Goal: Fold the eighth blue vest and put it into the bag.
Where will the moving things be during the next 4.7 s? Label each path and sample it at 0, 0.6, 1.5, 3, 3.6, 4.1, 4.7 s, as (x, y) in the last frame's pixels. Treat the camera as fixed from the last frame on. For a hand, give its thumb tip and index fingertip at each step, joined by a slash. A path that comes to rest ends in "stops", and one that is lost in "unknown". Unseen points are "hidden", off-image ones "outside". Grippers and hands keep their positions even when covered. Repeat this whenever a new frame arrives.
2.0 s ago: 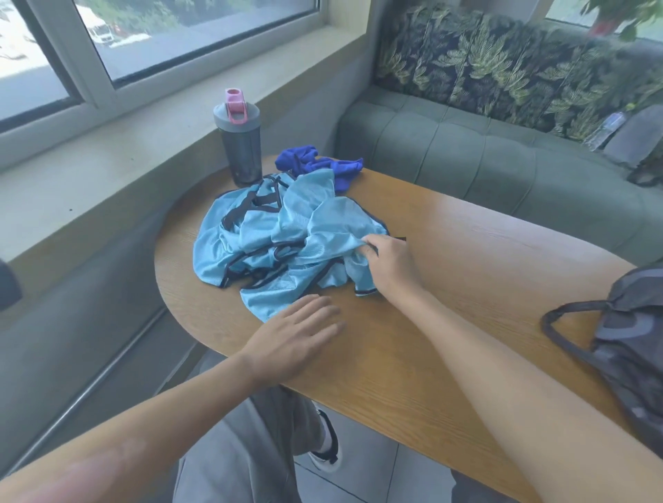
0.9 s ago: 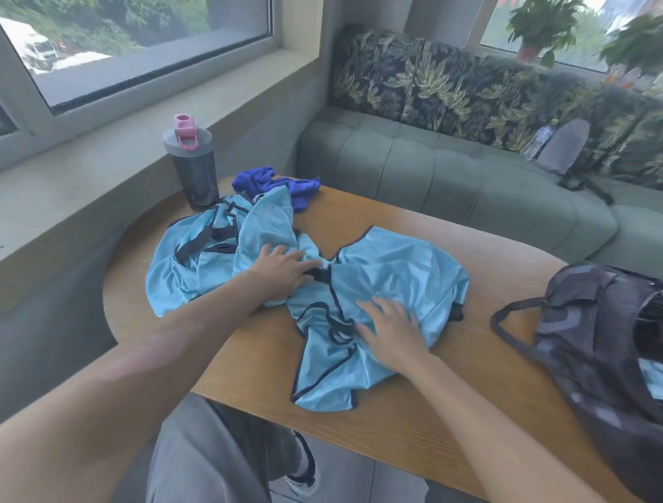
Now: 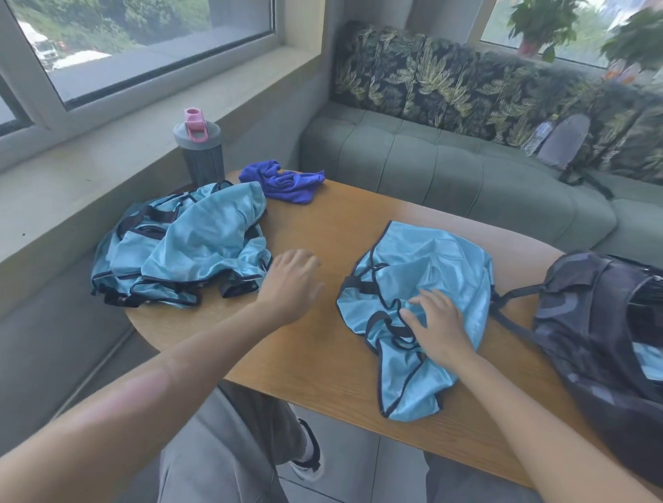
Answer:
light blue vest with dark trim: (420, 299) (422, 303) (421, 268) (420, 297) (436, 293) (456, 286) (471, 310)
left hand: (323, 285)/(317, 265) (352, 297)/(347, 271) (370, 281)/(377, 262) (337, 320)/(346, 331) (379, 259)/(386, 254) (385, 199)/(353, 198) (430, 90)/(438, 22)
right hand: (403, 309)/(409, 301) (418, 357)/(420, 350) (442, 331)/(452, 312) (487, 348)/(495, 343) (499, 282)/(490, 269) (613, 203)/(639, 185) outside

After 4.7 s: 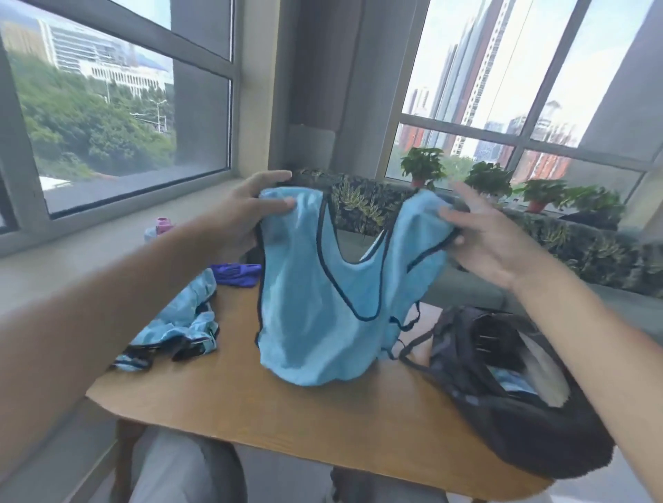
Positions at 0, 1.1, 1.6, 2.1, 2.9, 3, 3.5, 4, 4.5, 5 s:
light blue vest with dark trim: (334, 306) hidden hidden (416, 479) outside outside outside (346, 474) (345, 393) (341, 391)

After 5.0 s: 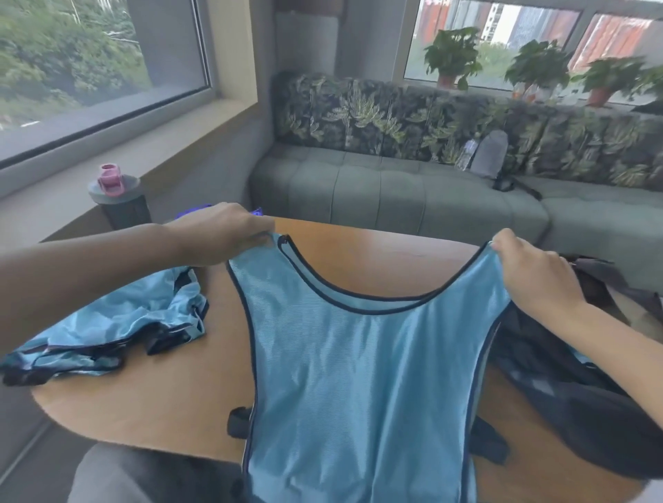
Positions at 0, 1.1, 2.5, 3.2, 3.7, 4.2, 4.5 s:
light blue vest with dark trim: (365, 399) outside (350, 434) (349, 344) (347, 327) (352, 344) (354, 346)
left hand: (270, 239)/(262, 239) (190, 244)/(173, 217) (292, 313)/(289, 303) (317, 245)/(313, 230) (313, 232)/(316, 220) (309, 278)/(299, 261) (311, 280)/(303, 260)
right hand: (510, 253)/(505, 251) outside (410, 321)/(416, 305) (394, 253)/(399, 241) (395, 238)/(401, 230) (401, 304)/(411, 286) (409, 304)/(419, 285)

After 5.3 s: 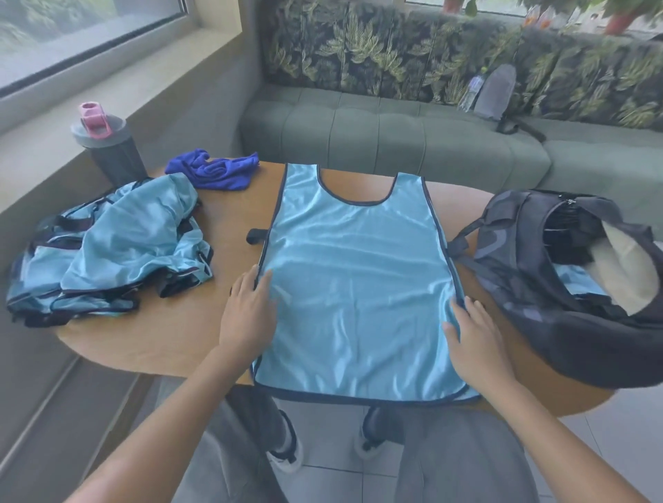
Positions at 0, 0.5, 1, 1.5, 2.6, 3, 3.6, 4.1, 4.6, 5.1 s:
light blue vest with dark trim: (358, 290) (357, 293) (358, 295) (363, 295) (365, 305) (357, 304) (364, 354) (362, 336) (352, 300) (350, 303)
left hand: (269, 302)/(263, 271) (246, 338)/(240, 340) (260, 336)/(237, 338) (265, 346)/(241, 349) (245, 367)/(248, 364) (234, 357)/(231, 348) (167, 308)/(179, 316) (222, 250)/(210, 262) (257, 216)/(248, 225) (267, 226)/(253, 233)
right hand: (449, 322)/(456, 299) (458, 345)/(470, 344) (461, 347)/(471, 368) (465, 354)/(483, 364) (495, 385)/(486, 377) (501, 370)/(499, 361) (561, 323)/(549, 324) (517, 285)/(518, 291) (456, 224)/(459, 234) (438, 239)/(443, 246)

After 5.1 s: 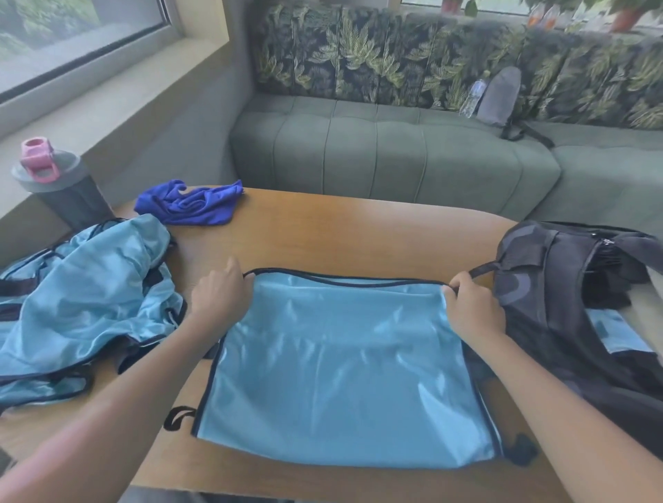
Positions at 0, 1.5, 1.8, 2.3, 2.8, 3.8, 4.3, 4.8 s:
light blue vest with dark trim: (348, 365) (350, 363) (347, 366) (331, 314) (342, 172) (324, 337) (336, 341) (341, 354)
left hand: (249, 273)/(233, 282) (275, 290)/(270, 265) (264, 282)/(255, 267) (232, 235)/(225, 230) (175, 160)/(176, 153) (188, 345)/(222, 325) (277, 445)/(308, 424) (253, 454)/(261, 408)
right hand: (449, 283)/(456, 291) (428, 296)/(423, 280) (431, 292)/(431, 277) (441, 241)/(449, 242) (509, 170)/(494, 166) (417, 409)/(428, 373) (410, 283)/(428, 261) (375, 419)/(378, 377)

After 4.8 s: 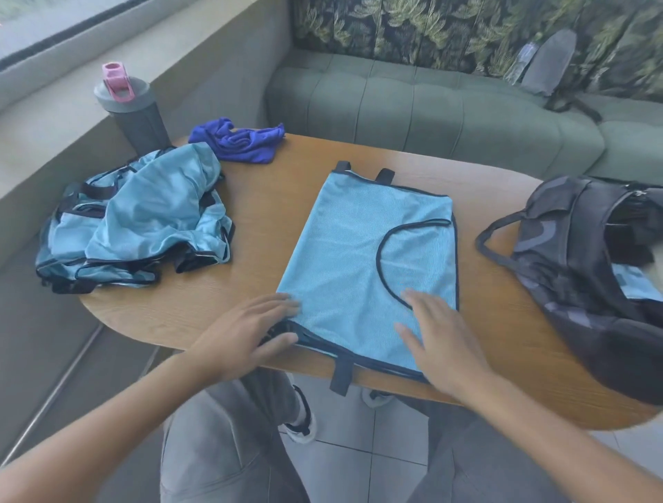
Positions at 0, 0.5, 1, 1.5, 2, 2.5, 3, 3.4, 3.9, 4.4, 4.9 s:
light blue vest with dark trim: (373, 268) (369, 285) (366, 304) (372, 307) (371, 282) (372, 281) (353, 286) (353, 285) (366, 292) (367, 308) (372, 297)
left hand: (296, 333)/(301, 307) (278, 359)/(296, 342) (288, 362)/(283, 358) (288, 267)/(292, 266) (315, 221)/(302, 226) (332, 271)/(312, 246) (326, 250)/(329, 218) (357, 274)/(349, 252) (345, 314)/(344, 259) (305, 394)/(335, 333) (305, 339)/(331, 339)
right hand: (399, 322)/(403, 294) (426, 398)/(421, 346) (470, 396)/(447, 367) (467, 308)/(466, 317) (440, 239)/(449, 255) (351, 271)/(342, 260) (380, 272)/(371, 238) (383, 285)/(400, 253) (387, 314)/(415, 278) (417, 418)/(401, 318) (432, 353)/(415, 324)

